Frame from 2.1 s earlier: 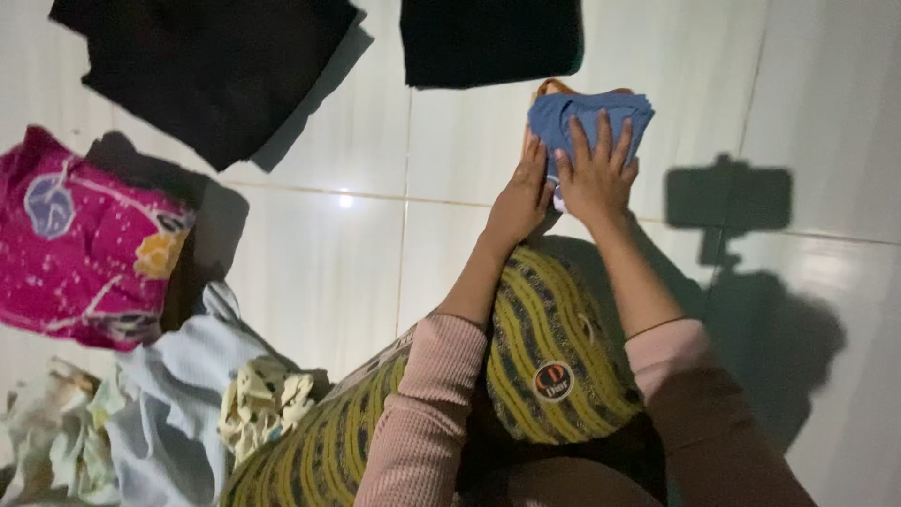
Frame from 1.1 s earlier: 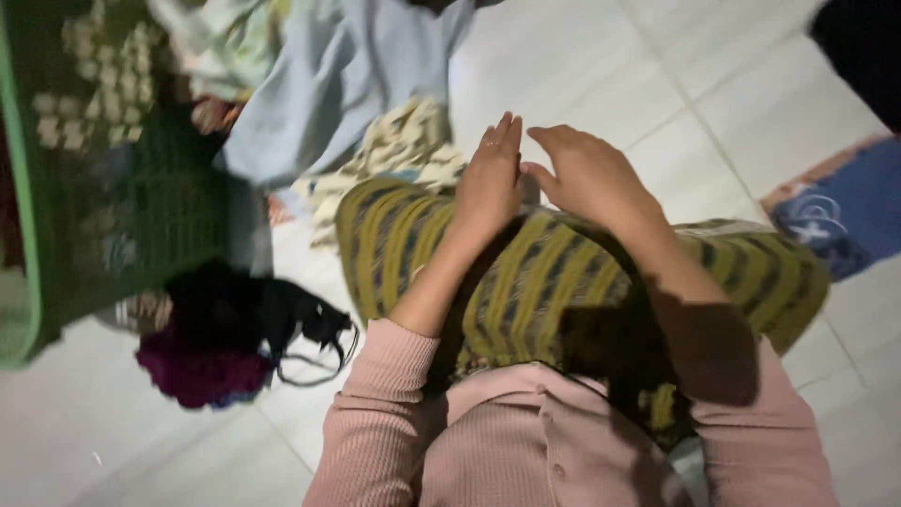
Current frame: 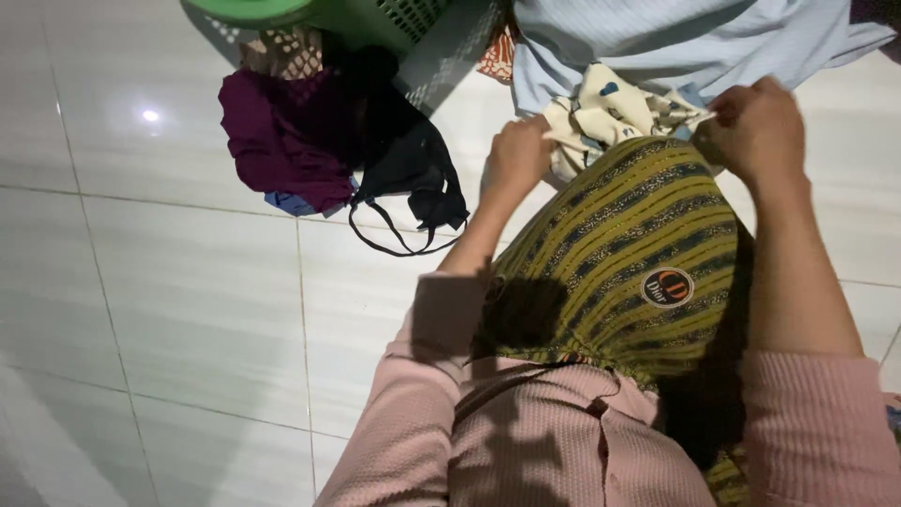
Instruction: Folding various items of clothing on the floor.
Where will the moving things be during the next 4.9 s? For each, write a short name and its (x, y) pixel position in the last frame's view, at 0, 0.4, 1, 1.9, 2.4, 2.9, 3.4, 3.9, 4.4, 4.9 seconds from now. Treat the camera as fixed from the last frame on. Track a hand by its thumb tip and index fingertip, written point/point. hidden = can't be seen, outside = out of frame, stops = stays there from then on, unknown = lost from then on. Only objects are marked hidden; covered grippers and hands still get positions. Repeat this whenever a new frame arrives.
cream printed long-sleeve baby shirt: (580, 124) (645, 79) (837, 258) (796, 230) (744, 238) (762, 278) (754, 270) (771, 274) (808, 300) (817, 283)
cream printed baby pants: (655, 110) (775, 128) (831, 316) (831, 360) (830, 391) stops
left hand: (556, 146)/(550, 137) (636, 51)/(635, 29) (880, 210)/(885, 193) (734, 146)/(714, 137) (740, 146)/(731, 131) (706, 267)/(703, 236) (739, 226)/(740, 213) (655, 284)/(684, 261) (677, 238)/(710, 199) (718, 122)/(731, 106)
right hand: (703, 133)/(717, 113) (846, 152)/(847, 152) (850, 272)/(857, 256) (829, 256)/(839, 238) (744, 254)/(759, 241) (793, 267)/(797, 266) (734, 279)/(791, 245) (805, 282)/(830, 249) (891, 344)/(895, 318) (827, 294)/(893, 282)

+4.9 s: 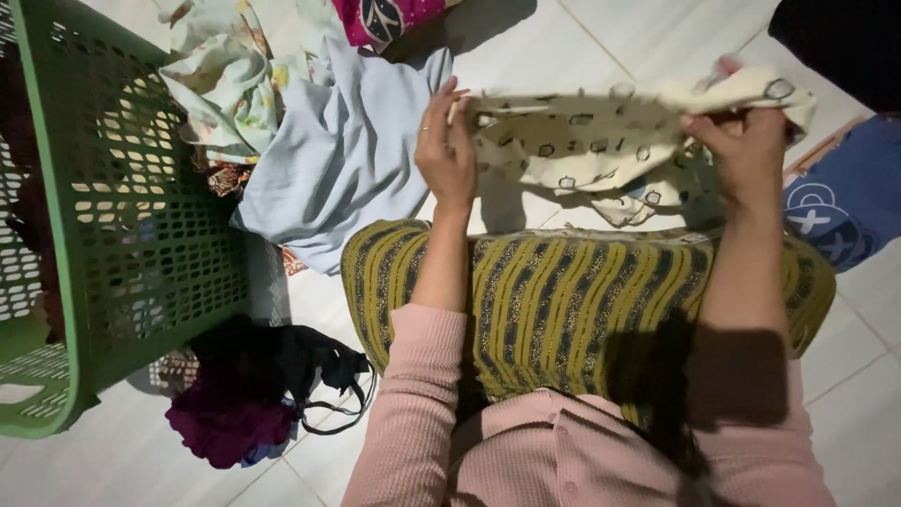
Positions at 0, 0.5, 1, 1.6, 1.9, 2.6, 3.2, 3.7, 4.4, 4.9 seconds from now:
cream printed long-sleeve baby shirt: (605, 134) (604, 134) (635, 138) (626, 145) (605, 175) (569, 298) (554, 192) (571, 206) (563, 272) (567, 271)
left hand: (461, 103)/(461, 88) (424, 63)/(422, 51) (445, 88)/(451, 87) (467, 129)/(467, 94) (441, 233)/(452, 217) (454, 227)/(423, 244) (373, 135)/(345, 118) (399, 249)/(395, 214) (435, 320)/(442, 297) (491, 275)/(486, 250)
right hand: (681, 117)/(720, 66) (768, 63)/(763, 63) (803, 92)/(780, 90) (787, 99)/(797, 84) unknown

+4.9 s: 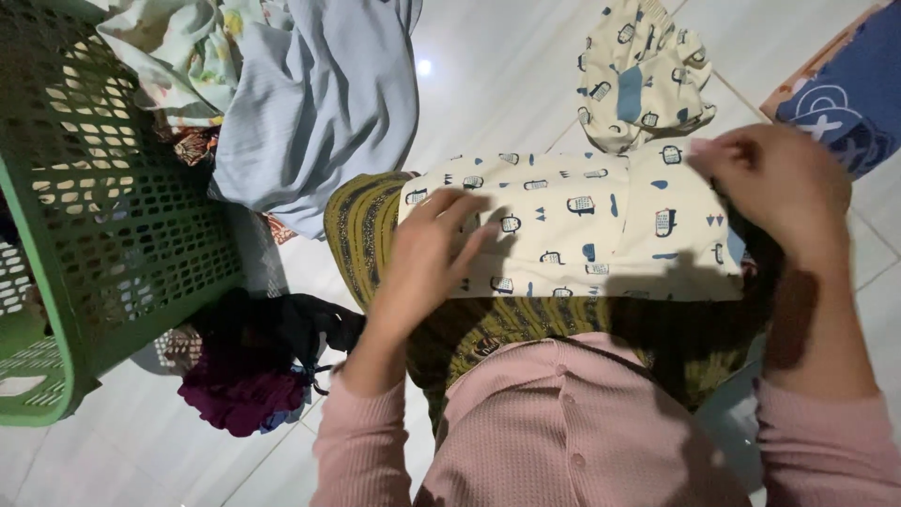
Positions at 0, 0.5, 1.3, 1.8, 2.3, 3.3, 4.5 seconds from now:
cream printed long-sleeve baby shirt: (570, 225) (575, 235) (576, 247) (565, 245) (565, 239) (562, 225) (570, 235)
left hand: (491, 229)/(485, 202) (635, 175)/(639, 143) (630, 190)/(630, 172) (610, 173)/(623, 172) (580, 159)/(573, 152) (472, 277)/(461, 250) (555, 218)/(565, 199)
right hand: (699, 156)/(723, 160) (666, 176)/(687, 155) (660, 188)/(674, 160) (660, 182)/(658, 162) (676, 177)/(675, 156) (708, 211)/(716, 198) (704, 230)/(704, 220)

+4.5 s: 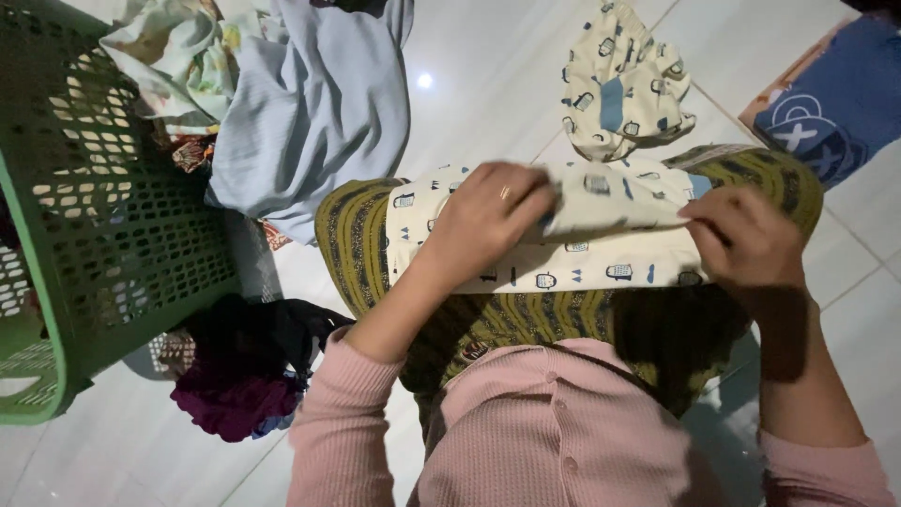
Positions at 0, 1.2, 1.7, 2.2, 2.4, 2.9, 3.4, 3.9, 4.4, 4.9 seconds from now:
cream printed long-sleeve baby shirt: (556, 228) (553, 201) (546, 241) (565, 254) (574, 257) (573, 253) (568, 248) (566, 244) (559, 244) (535, 230)
left hand: (540, 211)/(549, 192) (415, 152)/(415, 138) (389, 252)/(400, 234) (586, 280)/(584, 217) (587, 281)/(595, 224) (584, 278)/(593, 223) (585, 273)/(591, 216) (583, 269)/(591, 215) (580, 270)/(590, 216) (644, 301)/(648, 225)
right hand: (690, 221)/(689, 211) (642, 116)/(637, 95) (686, 204)/(679, 189) (640, 159)/(654, 154) (586, 186)/(612, 172) (592, 208)/(604, 199) (618, 153)/(638, 152) (680, 135)/(692, 136) (688, 197)/(700, 175) (662, 269)/(689, 233)

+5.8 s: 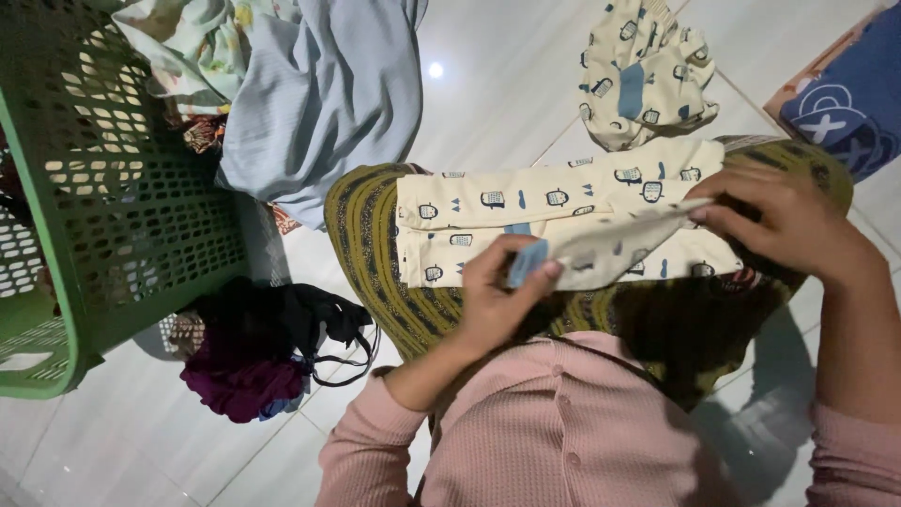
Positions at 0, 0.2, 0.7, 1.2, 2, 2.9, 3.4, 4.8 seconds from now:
cream printed long-sleeve baby shirt: (563, 218) (569, 228) (581, 256) (532, 238) (390, 90) (241, 121) (250, 116) (221, 59)
cream printed baby pants: (645, 76) (645, 76) (645, 76) (645, 76) (645, 76) (527, 78) (545, 51) (550, 20)
left hand: (555, 266)/(550, 252) (507, 237)/(500, 224) (495, 229)/(440, 183) (439, 215)/(421, 182) (439, 145)/(399, 90) (446, 98)/(438, 55) (427, 114)/(417, 75) (426, 109)/(406, 62)
right hand: (701, 217)/(690, 198) (682, 206)/(688, 184) (669, 215)/(729, 181) (712, 183)/(734, 172) (618, 41)/outside (548, 66)/(523, 65) (590, 25)/(558, 4) (490, 73)/(452, 11)

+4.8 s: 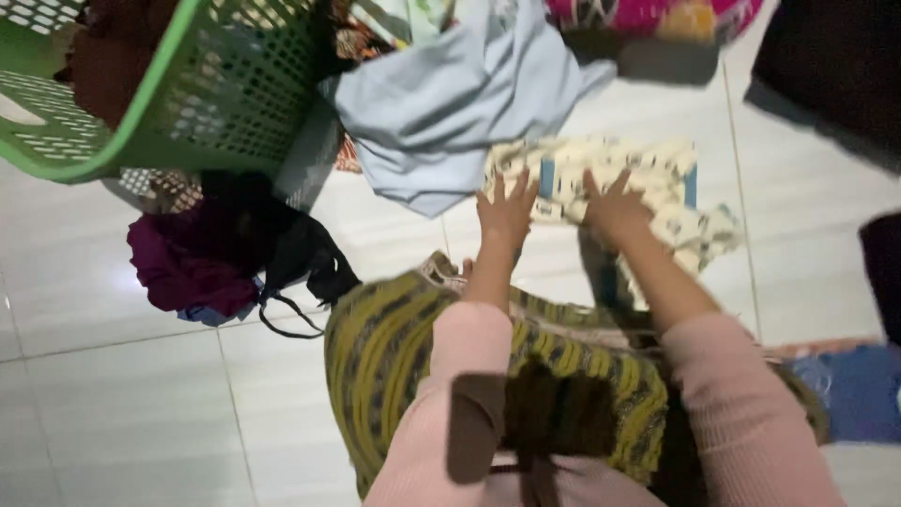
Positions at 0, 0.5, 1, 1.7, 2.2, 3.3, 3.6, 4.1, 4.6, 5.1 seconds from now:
cream printed long-sleeve baby shirt: (588, 176) (431, 243) stops
cream printed baby pants: (676, 228) (673, 201) (638, 204) (605, 205) (602, 225) (531, 227) (525, 228) (525, 224) (562, 244) (524, 227)
left hand: (529, 223)/(534, 181) (517, 224)/(493, 212) (492, 238)/(463, 219) (470, 239)/(439, 225) (473, 231)/(446, 216) (504, 245)/(521, 224) (491, 241)/(492, 224) (490, 240)/(463, 229) (565, 248)/(554, 207) (470, 227)/(506, 218)
right hand: (597, 229)/(591, 168) (580, 207)/(565, 174) (559, 213)/(528, 186) (563, 195)/(550, 178) (592, 220)/(575, 195) (555, 257)/(546, 203) (553, 235)/(555, 217) (563, 236)/(575, 213) (579, 206)/(584, 197) (610, 202)/(627, 172)

